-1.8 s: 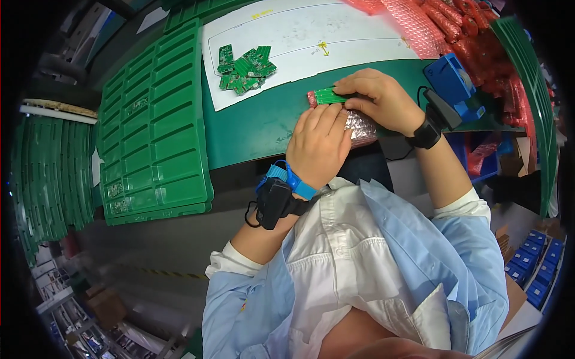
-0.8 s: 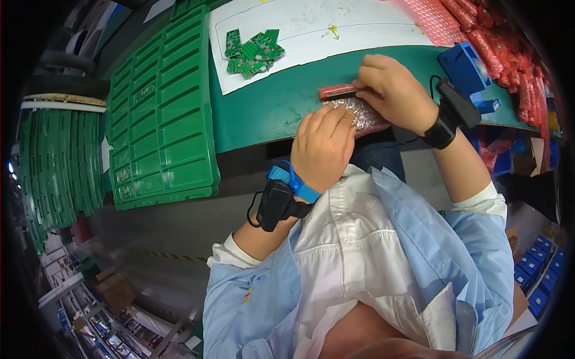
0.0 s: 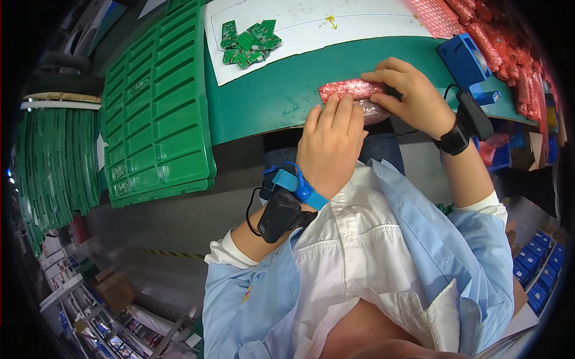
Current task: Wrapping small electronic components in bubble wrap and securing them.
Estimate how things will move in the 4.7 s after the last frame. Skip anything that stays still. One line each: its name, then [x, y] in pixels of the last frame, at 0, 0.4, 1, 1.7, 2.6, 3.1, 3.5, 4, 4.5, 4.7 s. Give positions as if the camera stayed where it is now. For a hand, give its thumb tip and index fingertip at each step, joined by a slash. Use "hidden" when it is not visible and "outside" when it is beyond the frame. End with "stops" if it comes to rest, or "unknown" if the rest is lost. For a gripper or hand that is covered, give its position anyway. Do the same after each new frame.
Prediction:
small green circuit board: [262, 31] [262, 31] [264, 34] [355, 64] [373, 81] [353, 83] [351, 85] [354, 88] [345, 76] [345, 85]
right hand: [378, 94]/[368, 77] [375, 94]/[367, 75] [272, 43]/[262, 28] [378, 55]/[368, 44] [383, 67]/[362, 55] [361, 85]/[343, 51] [366, 95]/[354, 70] [370, 87]/[358, 65] [363, 74]/[363, 64] [363, 82]/[363, 71]

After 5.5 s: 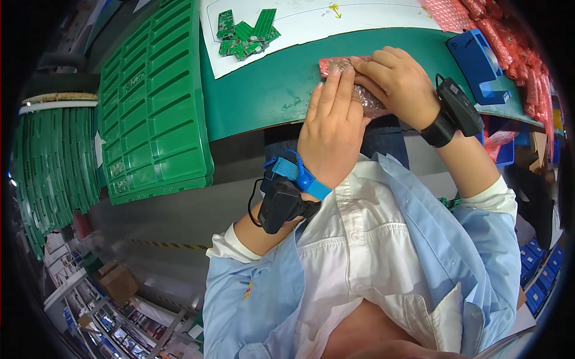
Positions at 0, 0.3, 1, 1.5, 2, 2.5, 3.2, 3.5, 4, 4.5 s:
small green circuit board: [263, 23] [263, 23] [284, 8] [348, 61] [347, 66] [349, 79] hidden hidden hidden hidden
small green circuit board: hidden hidden [245, 32] [245, 32] [245, 32] [245, 32] [245, 32] [245, 32] [248, 32] [358, 60]
left hand: [363, 119]/[354, 92] [364, 118]/[353, 99] [359, 115]/[353, 101] [361, 119]/[355, 99] [360, 117]/[354, 100] [357, 127]/[354, 100] [366, 127]/[353, 101] [366, 123]/[353, 104] [365, 121]/[354, 98] [362, 119]/[351, 105]
right hand: [362, 76]/[354, 60] [368, 51]/[356, 37] [290, 6]/[291, 4] [364, 60]/[362, 50] [368, 64]/[355, 52] [365, 74]/[348, 61] [374, 80]/[360, 67] [316, 4]/outside [260, 31]/[255, 18] [378, 51]/[367, 39]

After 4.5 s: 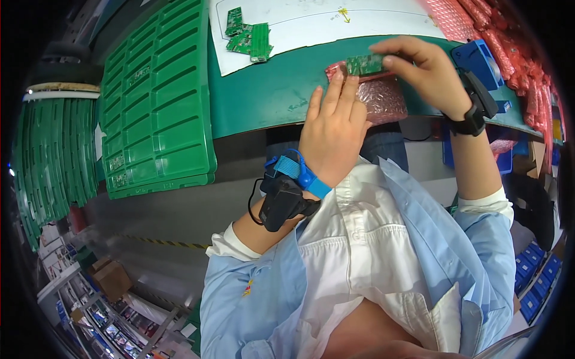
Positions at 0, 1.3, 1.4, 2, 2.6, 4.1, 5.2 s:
small green circuit board: [366, 65] [377, 57] [379, 55] [368, 65] [359, 69] [367, 79] hidden
left hand: [366, 124]/[356, 109] [362, 118]/[355, 106] [362, 118]/[354, 106] [362, 121]/[355, 106] [361, 122]/[355, 105] [361, 127]/[358, 111] [380, 133]/[381, 108]
right hand: [386, 57]/[375, 44] [376, 63]/[362, 36] [377, 57]/[367, 29] [374, 68]/[382, 42] [378, 70]/[372, 48] [379, 79]/[370, 64] [373, 66]/[371, 57]

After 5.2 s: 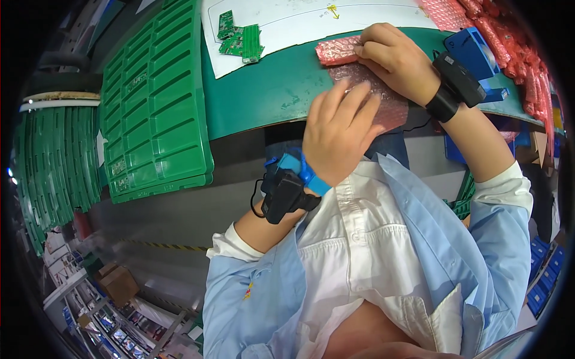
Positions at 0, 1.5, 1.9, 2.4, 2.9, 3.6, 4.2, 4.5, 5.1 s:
pink bubble wrap strip: [358, 78] [369, 80] [375, 90] [376, 91] [373, 80] [375, 84] [370, 77] [369, 85] [371, 92]
small green circuit board: [251, 44] [246, 45] [240, 46] [242, 41] [364, 42] [355, 46] [355, 53] [359, 69] hidden
left hand: [375, 127]/[374, 102] [370, 91]/[364, 72] [370, 91]/[367, 73] [371, 93]/[367, 76] [370, 92]/[362, 78] [367, 93]/[363, 76] [370, 118]/[371, 93] [366, 128]/[370, 102] [361, 123]/[366, 108]
right hand: [365, 61]/[362, 52] [262, 29]/[252, 22] [248, 39]/[231, 30] [252, 36]/[237, 26] [373, 38]/[372, 21] [373, 48]/[375, 33] [372, 51]/[359, 41] [379, 65]/[369, 49] [384, 91]/[382, 82]

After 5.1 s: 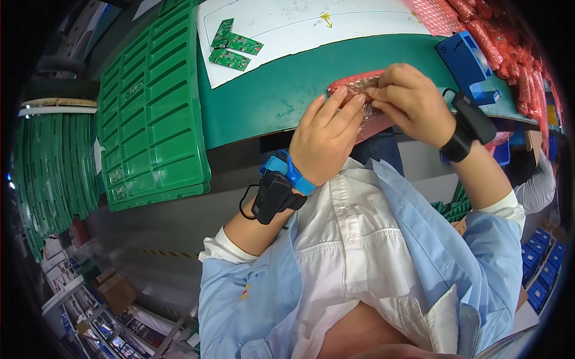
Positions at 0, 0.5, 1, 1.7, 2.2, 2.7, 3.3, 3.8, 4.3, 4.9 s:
pink bubble wrap strip: [363, 100] [366, 101] [369, 96] [367, 105] [365, 107] [363, 103] [353, 111] [329, 107] [323, 91] [318, 95]
small green circuit board: [244, 44] [244, 44] [274, 32] [358, 85] [357, 91] [359, 100] [349, 94] hidden hidden hidden
left hand: [354, 130]/[359, 116] [352, 125]/[356, 112] [355, 126]/[359, 113] [349, 127]/[358, 114] [349, 139]/[349, 123] [352, 123]/[324, 82] [352, 111]/[351, 107] [341, 102]/[343, 92] [336, 98]/[339, 92] [315, 92]/[329, 91]
right hand: [376, 99]/[374, 90] [248, 46]/[245, 26] [279, 29]/[284, 26] [369, 79]/[362, 68] [365, 86]/[358, 68] [365, 96]/[361, 80] [355, 97]/[349, 76] [346, 99]/[342, 74] [338, 108]/[337, 90] [335, 120]/[334, 96]

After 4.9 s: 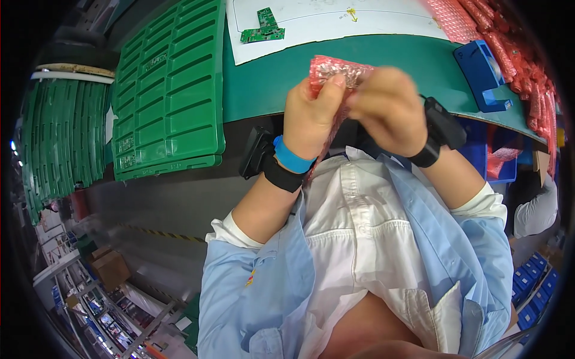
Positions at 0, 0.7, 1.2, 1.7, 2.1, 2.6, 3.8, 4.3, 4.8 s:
pink bubble wrap strip: [341, 79] [336, 88] [341, 87] [348, 82] stops
left hand: [338, 77]/[351, 79] [322, 84]/[309, 65] [336, 76]/[338, 43] [340, 66]/[343, 37] [343, 72]/[344, 38] [339, 72]/[346, 38] [363, 98]/[347, 74] [360, 85]/[347, 71] [364, 84]/[350, 69]
right hand: [355, 104]/[358, 79] [350, 39]/[347, 28] [341, 39]/[348, 39] [360, 33]/[359, 16] [364, 50]/[345, 19] [361, 51]/[347, 23] [361, 53]/[349, 27] [379, 26]/[371, 12] [336, 8]/[331, 1]

